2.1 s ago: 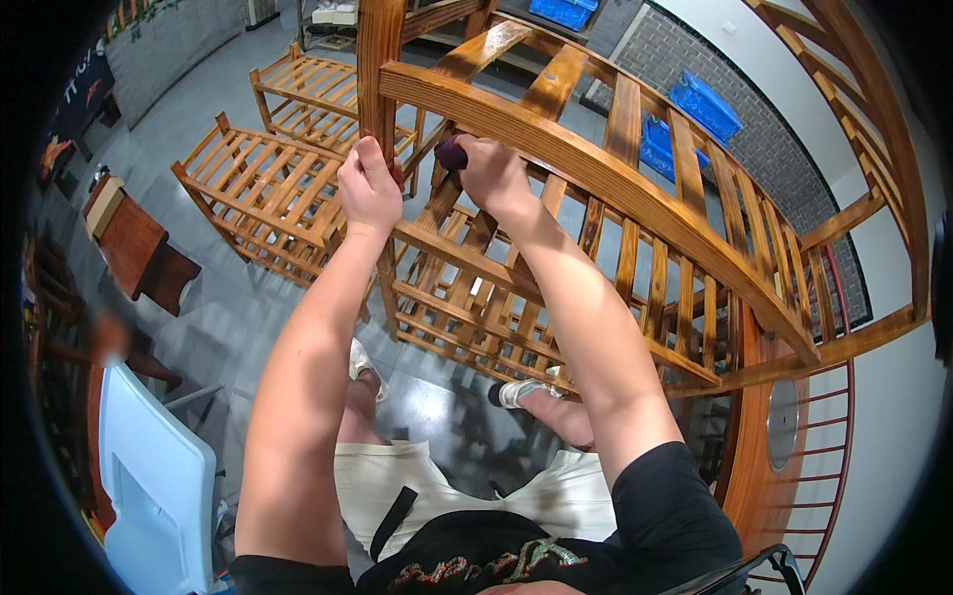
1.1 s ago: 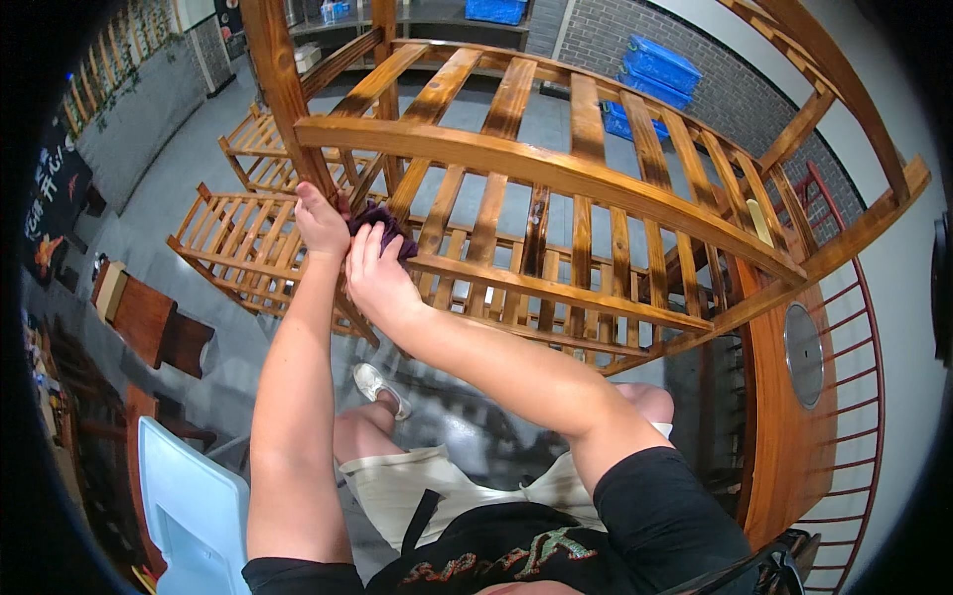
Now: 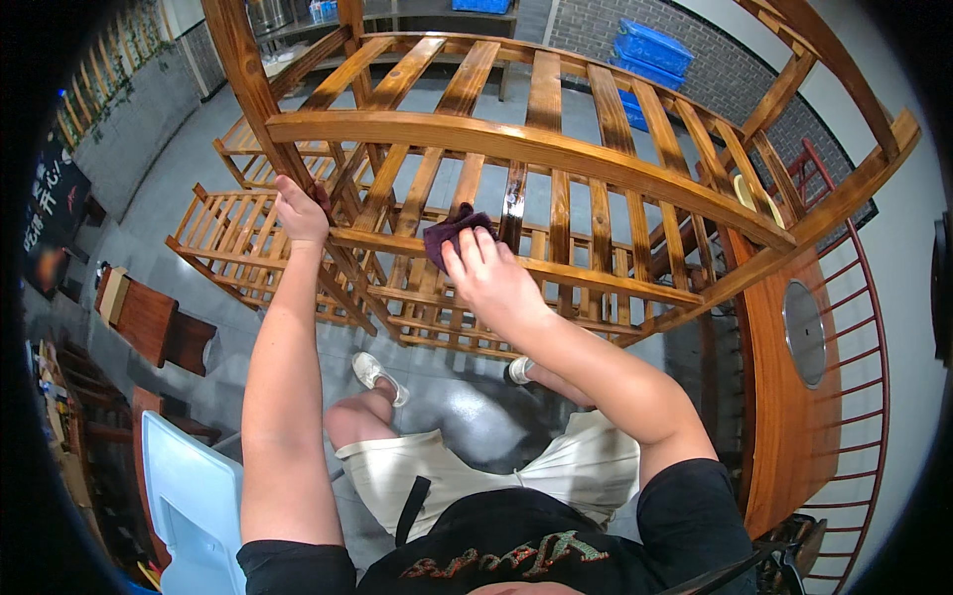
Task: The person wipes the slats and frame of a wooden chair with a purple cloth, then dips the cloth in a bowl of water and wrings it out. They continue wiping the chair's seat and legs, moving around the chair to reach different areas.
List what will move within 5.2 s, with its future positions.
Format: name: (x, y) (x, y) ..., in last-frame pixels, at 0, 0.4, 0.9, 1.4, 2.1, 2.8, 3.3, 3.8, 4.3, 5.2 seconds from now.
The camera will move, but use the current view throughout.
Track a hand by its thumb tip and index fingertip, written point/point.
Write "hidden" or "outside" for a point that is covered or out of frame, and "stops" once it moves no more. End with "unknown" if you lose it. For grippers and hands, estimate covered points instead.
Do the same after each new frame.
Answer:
purple cloth: (457, 234) (479, 255) (451, 221) (472, 162) (467, 181) (452, 195) (446, 184) (485, 185) (396, 222) (435, 156)
right hand: (468, 276)/(454, 240) (481, 298)/(479, 257) (454, 240)/(451, 207) (469, 168)/(473, 144) (470, 190)/(468, 174) (471, 210)/(453, 194) (467, 199)/(452, 184) (491, 170)/(512, 159) (395, 240)/(391, 218) (439, 143)/(433, 134)

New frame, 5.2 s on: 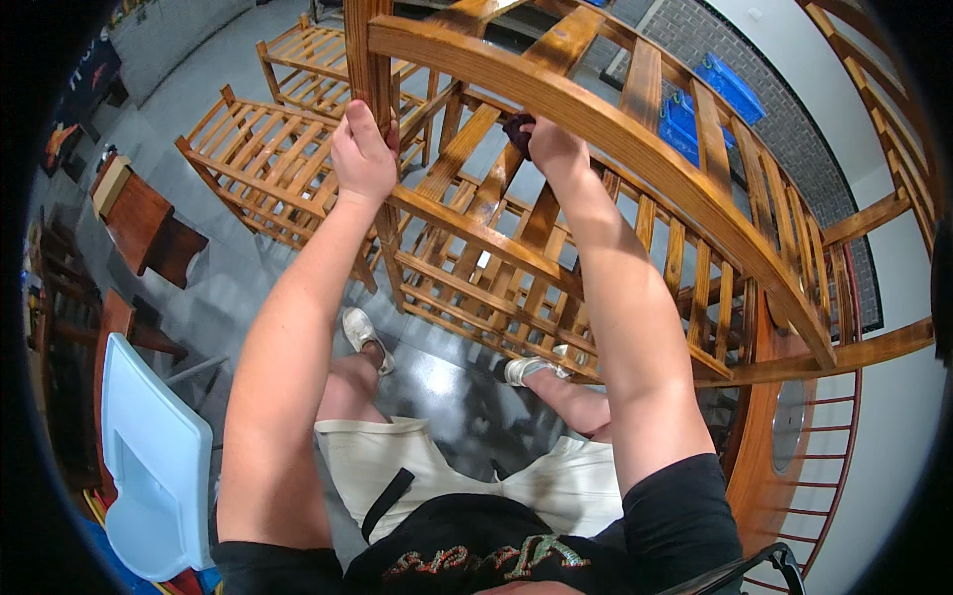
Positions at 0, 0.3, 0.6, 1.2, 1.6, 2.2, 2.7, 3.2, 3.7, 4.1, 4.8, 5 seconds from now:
purple cloth: (520, 132) (533, 145) (517, 174) (479, 198) (481, 201) (412, 153) (430, 116) (450, 107) (411, 148) (412, 146) (441, 105) (420, 137)
left hand: (350, 100)/(381, 129) (353, 99)/(399, 119) (361, 95)/(391, 127) (348, 98)/(386, 127) (355, 109)/(387, 110) (405, 179)/(397, 171) (397, 182)/(389, 178) (405, 180)/(400, 177) (396, 179)/(391, 177) (393, 178)/(389, 174) (399, 179)/(393, 179) (400, 175)/(397, 169)
right hand: (530, 121)/(524, 108) (535, 134)/(534, 119) (513, 175)/(504, 154) (484, 215)/(479, 191) (491, 215)/(477, 183) (421, 169)/(400, 137) (449, 110)/(439, 95) (470, 97)/(467, 84) (432, 162)/(404, 134) (428, 150)/(406, 127) (460, 101)/(447, 82) (444, 146)/(424, 121)

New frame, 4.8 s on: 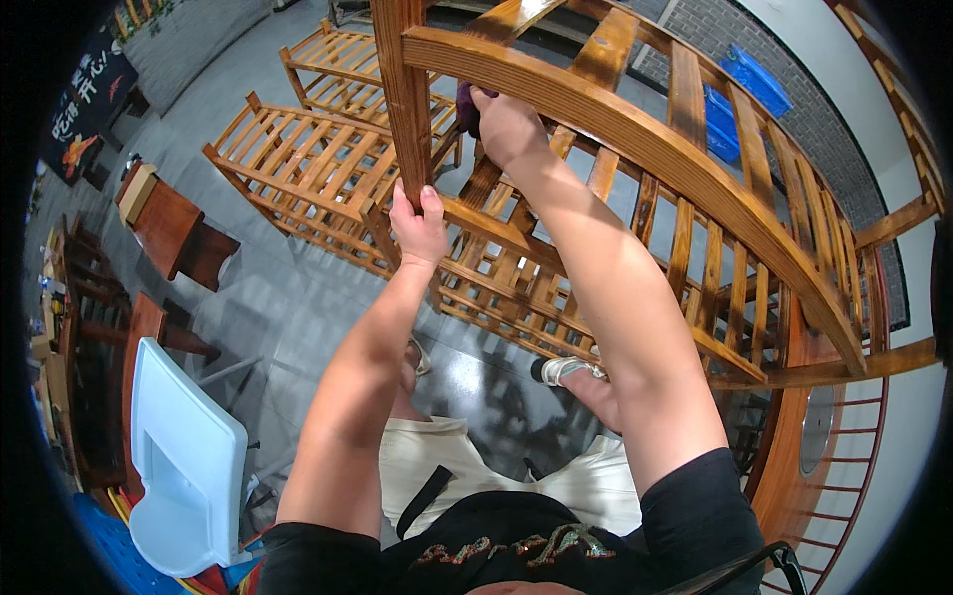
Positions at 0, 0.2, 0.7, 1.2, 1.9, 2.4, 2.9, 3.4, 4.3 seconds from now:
purple cloth: (469, 109) (450, 143) (390, 185) (386, 127) hidden (449, 41) (443, 187) (443, 255) (433, 192)
left hand: (431, 185)/(424, 185) (432, 181)/(428, 174) (352, 31)/(377, 5) outside/(402, 8) outside/(418, 8) outside outside outside (387, 105)/(427, 115)
right hand: (488, 104)/(474, 85) (476, 151)/(454, 126) (431, 211)/(394, 181) (429, 138)/(418, 98) unknown

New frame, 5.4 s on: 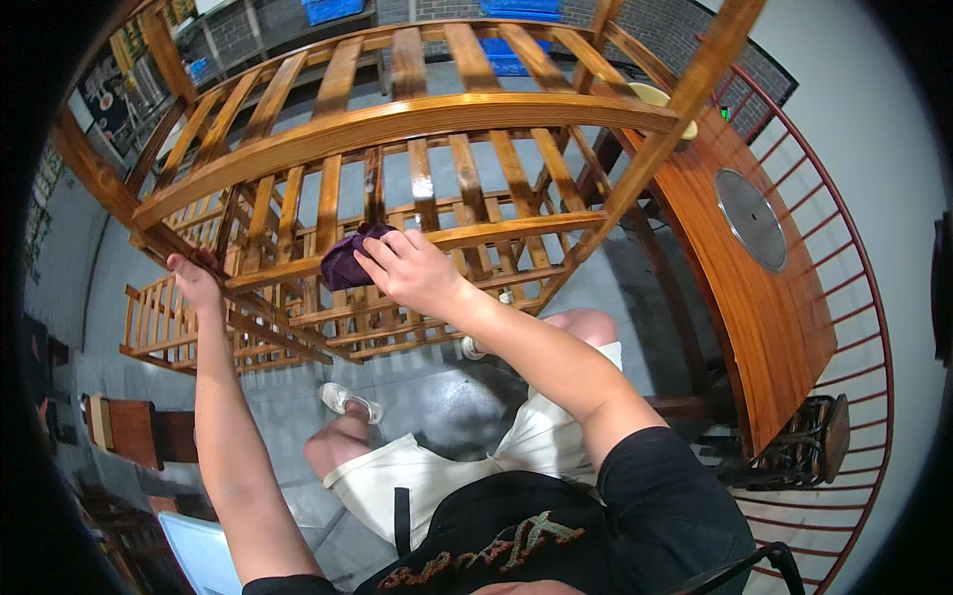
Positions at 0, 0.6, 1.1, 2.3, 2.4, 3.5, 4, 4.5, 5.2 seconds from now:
purple cloth: (354, 257) (485, 235) (571, 230) (578, 270) (578, 269) (608, 220) (625, 196) (614, 210) (639, 184)
left hand: (170, 258)/(195, 248) (158, 263)/(190, 256) (175, 243)/(156, 268) (576, 237)/(573, 202) (576, 238)/(574, 203) (570, 234)/(571, 206) (569, 234)/(575, 209) (576, 238)/(574, 208) (580, 233)/(576, 207)
right hand: (385, 276)/(364, 252) (517, 250)/(501, 228) (590, 251)/(580, 230) (569, 272)/(571, 269) (570, 271)/(571, 268) (594, 226)/(595, 223) (606, 196)/(610, 192) (587, 209)/(601, 199) (615, 171)/(629, 176)

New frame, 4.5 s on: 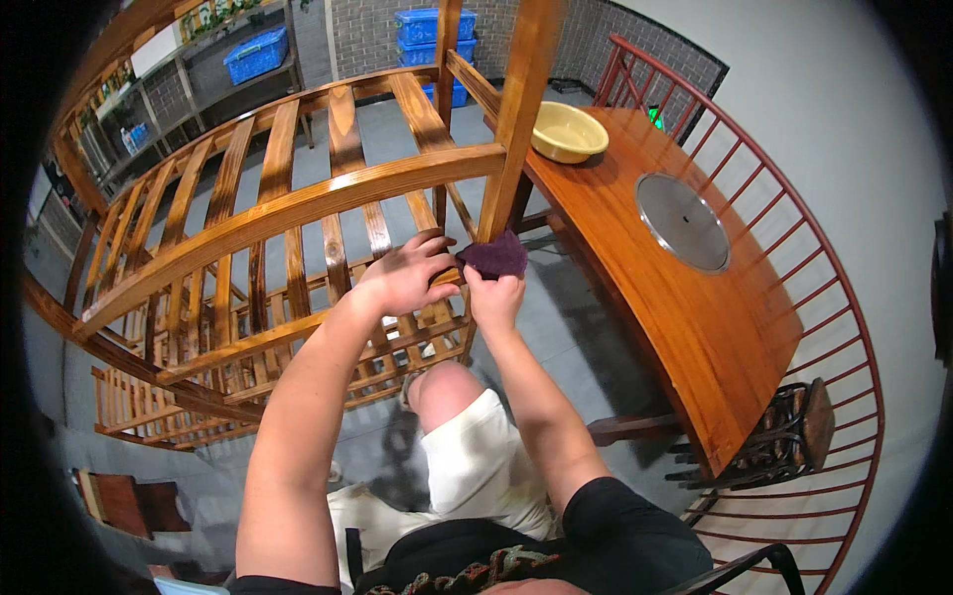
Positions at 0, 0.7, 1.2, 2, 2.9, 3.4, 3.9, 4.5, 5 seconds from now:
purple cloth: (496, 256) (508, 226) (530, 182) (496, 262) (482, 211) (478, 202) (472, 222) hidden hidden
right hand: (466, 260)/(479, 247) (479, 218)/(498, 219) (493, 177)/(512, 169) (492, 250)/(492, 241) (470, 224)/(480, 226) (455, 174)/(457, 150) (458, 204)/(457, 188) (522, 140)/(514, 129) (483, 133)/(479, 122)

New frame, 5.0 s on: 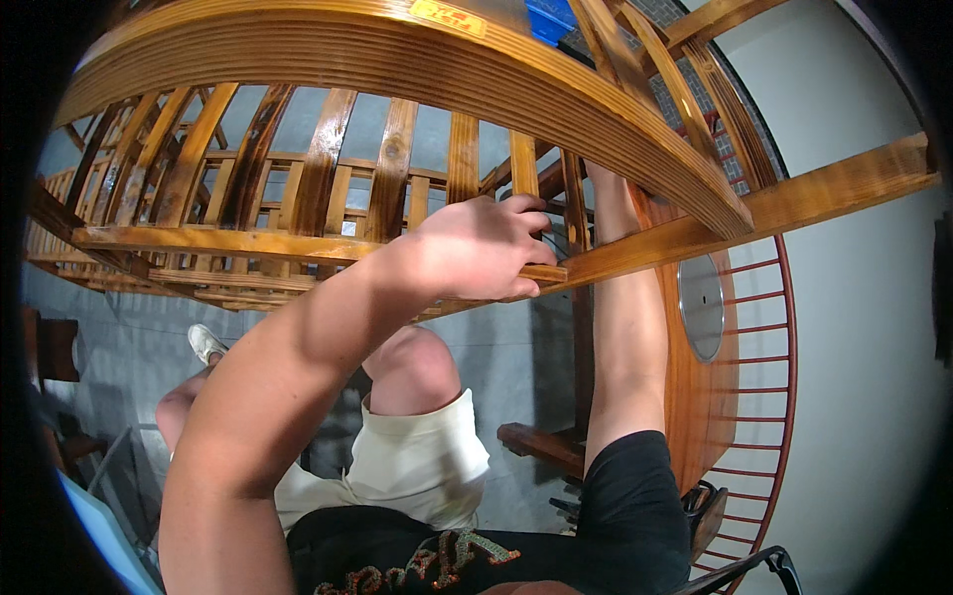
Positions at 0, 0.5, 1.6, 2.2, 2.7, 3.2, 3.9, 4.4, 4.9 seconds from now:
purple cloth: hidden hidden (628, 113) (618, 106) (589, 105) (608, 186) (518, 190) (464, 142) (501, 151)
left hand: (534, 292)/(545, 261) (532, 293)/(545, 264) (550, 290)/(565, 265) (540, 289)/(552, 262) (538, 281)/(553, 254) (524, 286)/(544, 239) (295, 262)/(318, 175) (301, 257)/(307, 156) (312, 262)/(320, 160)
right hand: (612, 118)/(610, 102) (590, 113)/(595, 102) (604, 99)/(614, 98) (642, 46)/(650, 41) (587, 83)/(596, 85) (639, 174)/(633, 164) (550, 152)/(559, 132) (476, 97)/(489, 87) (512, 113)/(525, 100)

